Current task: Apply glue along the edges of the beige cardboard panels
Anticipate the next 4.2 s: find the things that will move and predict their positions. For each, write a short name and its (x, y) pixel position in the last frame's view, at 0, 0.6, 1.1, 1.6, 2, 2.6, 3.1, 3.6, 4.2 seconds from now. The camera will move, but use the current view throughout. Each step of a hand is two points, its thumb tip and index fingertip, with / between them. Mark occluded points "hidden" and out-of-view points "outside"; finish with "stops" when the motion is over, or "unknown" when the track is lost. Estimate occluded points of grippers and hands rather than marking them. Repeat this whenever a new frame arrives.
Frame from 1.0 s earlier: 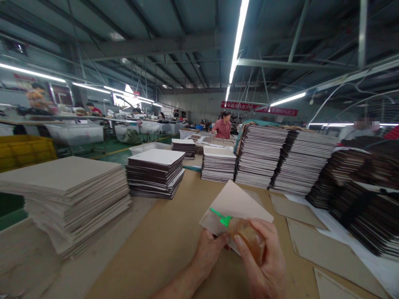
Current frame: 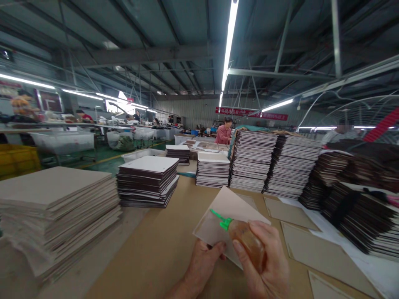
glue bottle with green nozzle: (246, 242) (267, 222) (265, 224) (284, 224) (292, 232) (269, 227) (285, 237) (295, 246) (321, 267)
left hand: (227, 241)/(225, 239) (228, 244)/(227, 243) (228, 245)/(226, 246) (223, 239)/(219, 235) (222, 238)/(218, 234) (227, 243)/(224, 237) (226, 243)/(224, 240) (227, 243)/(223, 238) (223, 240)/(219, 236)
right hand: (240, 243)/(249, 229) (262, 220)/(274, 208) (262, 221)/(269, 209) (280, 220)/(290, 211) (289, 228)/(299, 219) (263, 225)/(269, 211) (277, 234)/(283, 221) (290, 247)/(296, 235) (313, 259)/(319, 250)

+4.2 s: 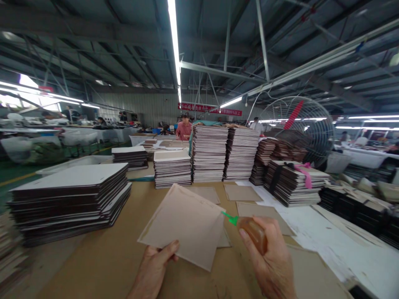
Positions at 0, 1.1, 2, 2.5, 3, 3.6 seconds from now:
glue bottle with green nozzle: (252, 234) (253, 245) (245, 267) (242, 280) (246, 274) (243, 264)
left hand: (178, 242)/(176, 239) (176, 240)/(171, 235) (174, 238)/(169, 231) stops
right hand: (247, 230)/(252, 220) (247, 241)/(251, 229) (241, 267)/(244, 252) (237, 282)/(239, 263) (243, 275)/(246, 258) (239, 267)/(243, 251)

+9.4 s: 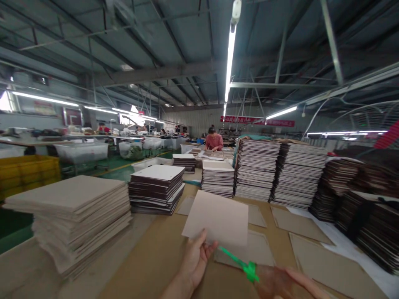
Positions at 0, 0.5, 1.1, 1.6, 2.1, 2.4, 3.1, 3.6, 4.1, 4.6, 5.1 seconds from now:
beige cardboard panel: (218, 218) (223, 217) (223, 222) (224, 220) (221, 224) (221, 223) (221, 226) (224, 232) (224, 232) (231, 236) (229, 234)
glue bottle with green nozzle: hidden (226, 243) (219, 254) (228, 244) (235, 228) (234, 228) (241, 226) (248, 215) (251, 217) (264, 222) (286, 240)
left hand: (208, 229)/(203, 228) (213, 235)/(212, 229) (214, 236)/(217, 235) (215, 236)/(217, 230) (214, 236)/(214, 228) (215, 236)/(214, 226) (217, 237)/(214, 228) (220, 240)/(216, 229) (220, 239)/(217, 232) (225, 242)/(222, 236) (225, 242)/(221, 236)

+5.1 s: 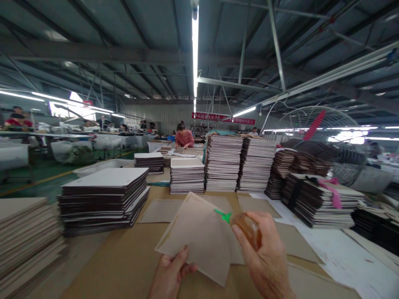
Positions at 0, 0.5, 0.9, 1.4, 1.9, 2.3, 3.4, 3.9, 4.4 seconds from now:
beige cardboard panel: (196, 236) (199, 234) (198, 234) (199, 234) (198, 234) (197, 234) (193, 232) stops
glue bottle with green nozzle: (246, 230) (263, 242) (268, 245) (273, 249) (273, 251) (272, 260) (261, 290) outside (269, 285)
left hand: (191, 246)/(188, 240) (192, 247)/(188, 241) (192, 248)/(187, 241) (192, 247)/(187, 240) (192, 246)/(187, 240) (190, 247)/(185, 241) (186, 244)/(181, 241) (182, 243)/(178, 240) (182, 243)/(178, 241)
right hand: (241, 228)/(246, 216) (257, 238)/(262, 227) (262, 240)/(267, 230) (268, 244)/(273, 235) (267, 249)/(272, 239) (267, 255)/(271, 244) (257, 294)/(259, 277) outside/(263, 288) (267, 281)/(273, 268)

